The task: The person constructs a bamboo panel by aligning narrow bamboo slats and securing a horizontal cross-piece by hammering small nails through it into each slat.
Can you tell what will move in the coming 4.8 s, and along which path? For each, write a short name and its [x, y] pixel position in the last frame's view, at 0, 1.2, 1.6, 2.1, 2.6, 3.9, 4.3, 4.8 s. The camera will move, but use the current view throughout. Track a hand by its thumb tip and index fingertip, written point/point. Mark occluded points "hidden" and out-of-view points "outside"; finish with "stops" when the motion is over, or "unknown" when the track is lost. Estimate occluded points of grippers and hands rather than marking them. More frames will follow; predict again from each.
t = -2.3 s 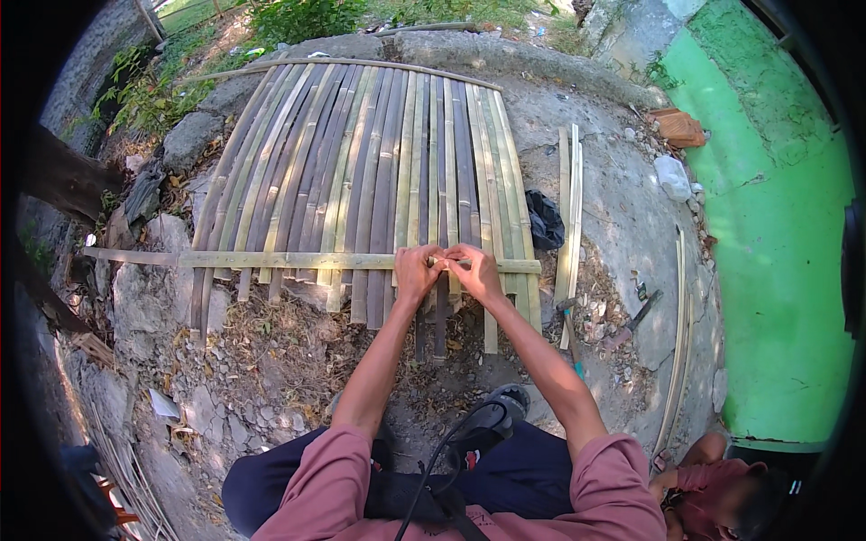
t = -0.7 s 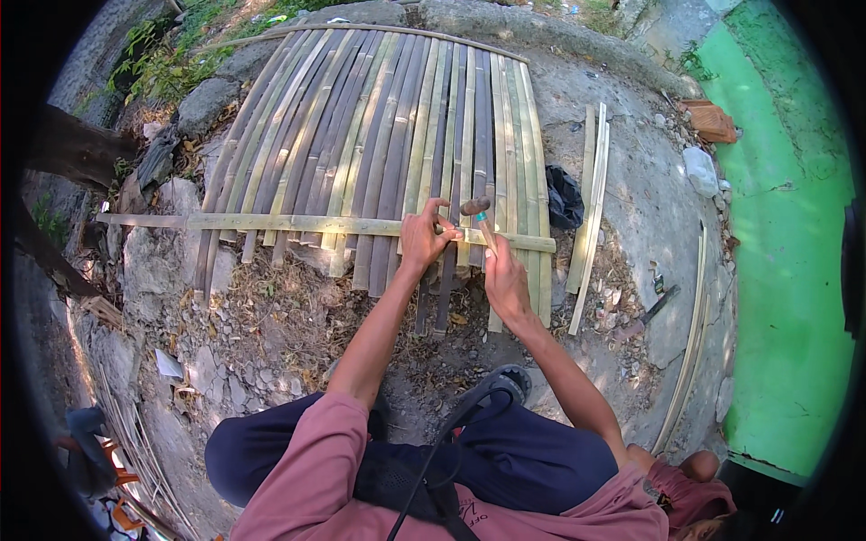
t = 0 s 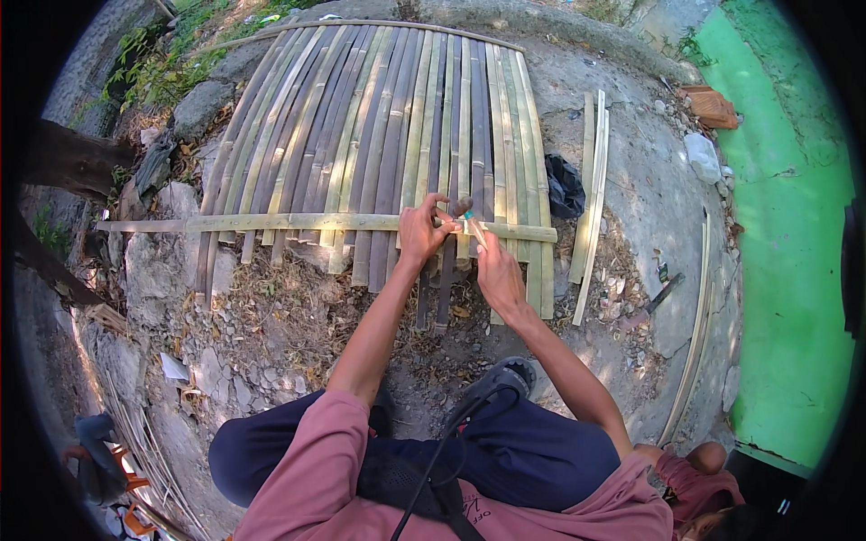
hammer with teal and wood handle: [480, 239] [478, 242] [478, 241] [481, 236] [490, 226] [480, 235] [491, 229] [493, 218]
right hand: [482, 248]/[485, 238] [480, 248]/[484, 233] [479, 247]/[484, 230] [479, 244]/[484, 231] [486, 237]/[493, 222] [480, 245]/[483, 235] [490, 239]/[491, 229] [487, 225]/[490, 218]

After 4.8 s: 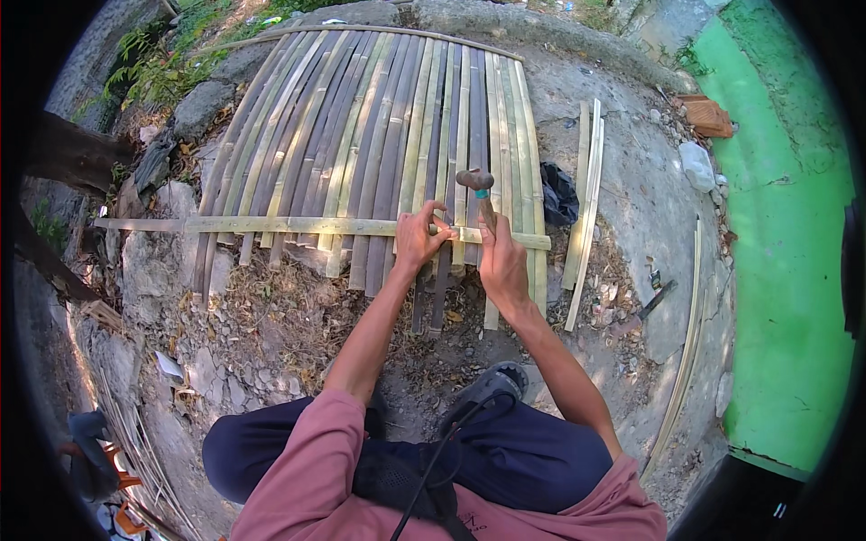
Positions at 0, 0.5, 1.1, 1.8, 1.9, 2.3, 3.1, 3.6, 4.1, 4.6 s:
hammer with teal and wood handle: [490, 225] [500, 231] [482, 246] [479, 246] [476, 247] [481, 248] [477, 243] [501, 238] [483, 237] [480, 244]
left hand: [457, 234]/[443, 209] [459, 233]/[444, 208] [458, 234]/[445, 209] [462, 234]/[448, 228] [462, 234]/[447, 229] [462, 234]/[447, 230] [462, 236]/[446, 230] [456, 247]/[439, 220] [457, 257]/[423, 207] [457, 257]/[422, 206]
right hand: [484, 231]/[487, 225] [487, 240]/[490, 234] [479, 250]/[484, 251] [476, 253]/[480, 247] [474, 253]/[479, 246] [477, 254]/[482, 249] [478, 249]/[484, 242] [490, 241]/[491, 229] [477, 245]/[483, 233] [477, 253]/[481, 246]

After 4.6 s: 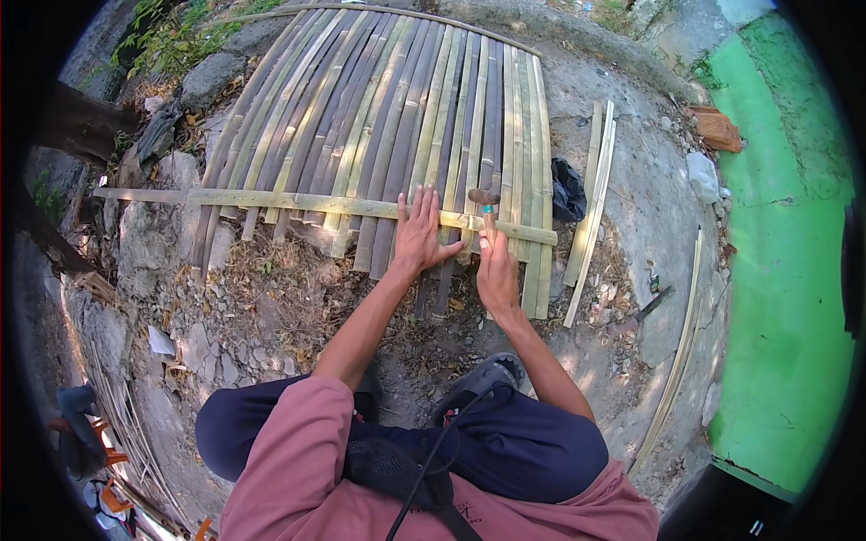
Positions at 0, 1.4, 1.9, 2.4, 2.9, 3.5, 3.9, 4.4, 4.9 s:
hammer with teal and wood handle: [490, 234] [508, 238] [482, 252] [505, 246] [488, 246] [521, 253] [497, 249] [509, 248] [496, 248]
left hand: [463, 245]/[432, 191] [444, 224]/[442, 190] [443, 225]/[442, 191] unknown
right hand: [486, 243]/[490, 236] [505, 230]/[514, 219] [478, 249]/[486, 237] [500, 243]/[507, 234] [484, 243]/[489, 231] [516, 245]/[517, 236] [497, 238]/[497, 238] [504, 240]/[506, 239] [496, 240]/[499, 243]

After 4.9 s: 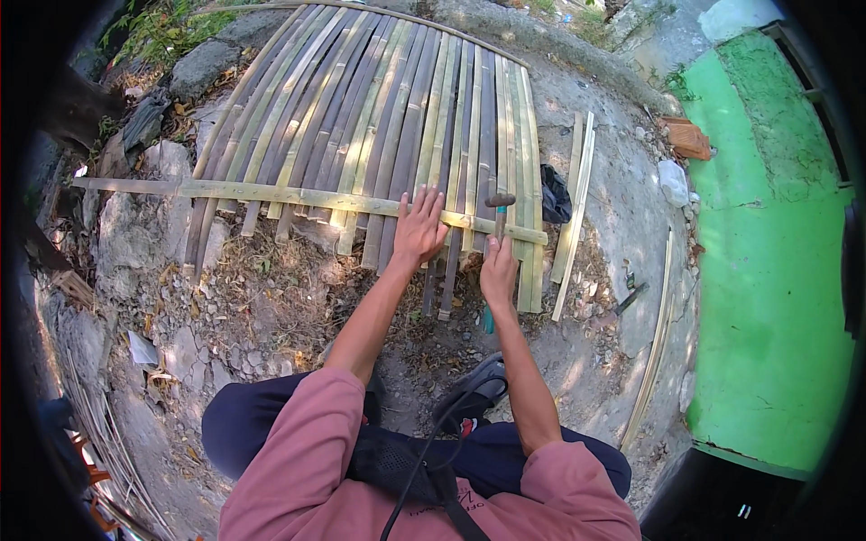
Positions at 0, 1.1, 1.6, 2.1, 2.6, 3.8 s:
hammer with teal and wood handle: [497, 246] [519, 246] [491, 245] [484, 252] [488, 256] [524, 249]
right hand: [498, 238]/[499, 242] [517, 235]/[512, 238] [488, 234]/[488, 237] [477, 241]/[481, 245] [485, 245]/[486, 247] [516, 240]/[507, 242]

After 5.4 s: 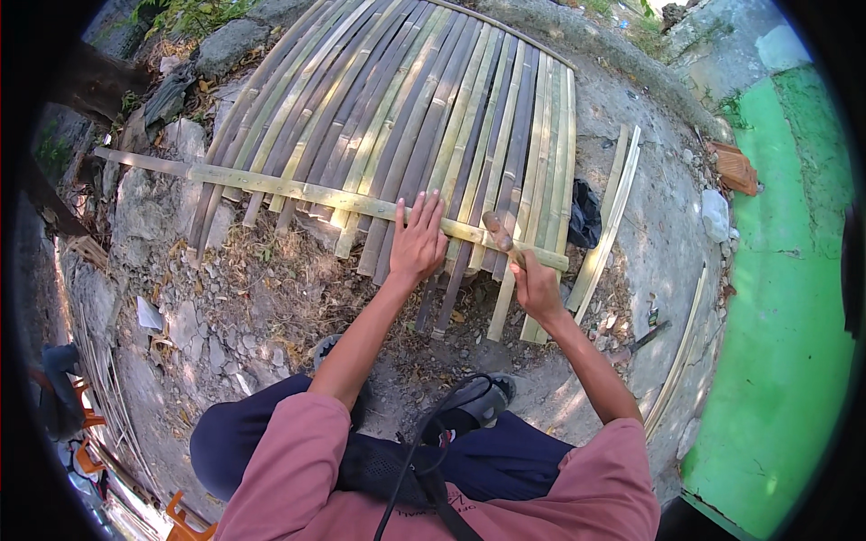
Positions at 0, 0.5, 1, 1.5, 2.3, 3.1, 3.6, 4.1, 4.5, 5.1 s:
hammer with teal and wood handle: [522, 262] [514, 273] [523, 284] [526, 280] [522, 248] [513, 264] [521, 251] [542, 244] [626, 322] [544, 376]
left hand: [441, 235]/[440, 203] [439, 233]/[440, 201] [442, 233]/[441, 200] [443, 233]/[442, 199] [443, 228]/[443, 194] [447, 232]/[447, 198] [445, 233]/[446, 199] [443, 232]/[443, 199] [460, 255]/[479, 233] [455, 254]/[472, 235]
right hand: [509, 270]/[516, 266] [503, 280]/[511, 267] [503, 278]/[511, 270] [521, 276]/[521, 268] [516, 253]/[522, 250] [513, 262]/[521, 262] [517, 256]/[525, 258] [542, 246]/[550, 248] [621, 323]/[621, 324] [541, 374]/[534, 377]

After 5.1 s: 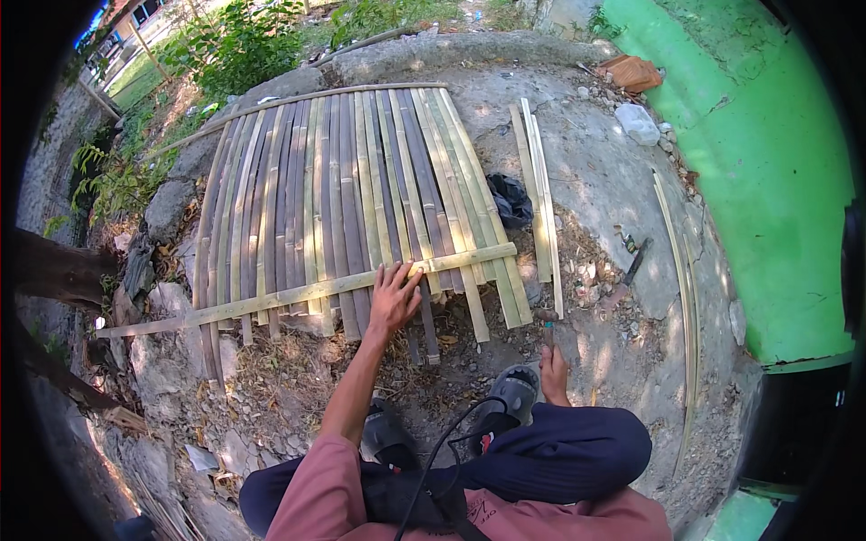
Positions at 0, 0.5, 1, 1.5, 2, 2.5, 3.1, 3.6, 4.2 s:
hammer with teal and wood handle: [551, 348] [546, 338] [540, 333] [533, 317] [529, 318] [528, 318] [531, 318] [535, 316] [555, 301]
left hand: [415, 291]/[420, 269] [412, 291]/[417, 266] [412, 291]/[415, 268] [414, 292]/[415, 273] [417, 291]/[416, 270] [379, 321]/[365, 308] [350, 336]/[361, 334] [351, 331]/[364, 331] [351, 321]/[366, 326]
right hand: [545, 348]/[543, 354] [540, 336]/[538, 344] [524, 326]/[534, 332] [512, 319]/[527, 319] [513, 317]/[526, 316] [516, 311]/[526, 312] [520, 311]/[526, 314] [523, 308]/[529, 312] [542, 293]/[546, 292]

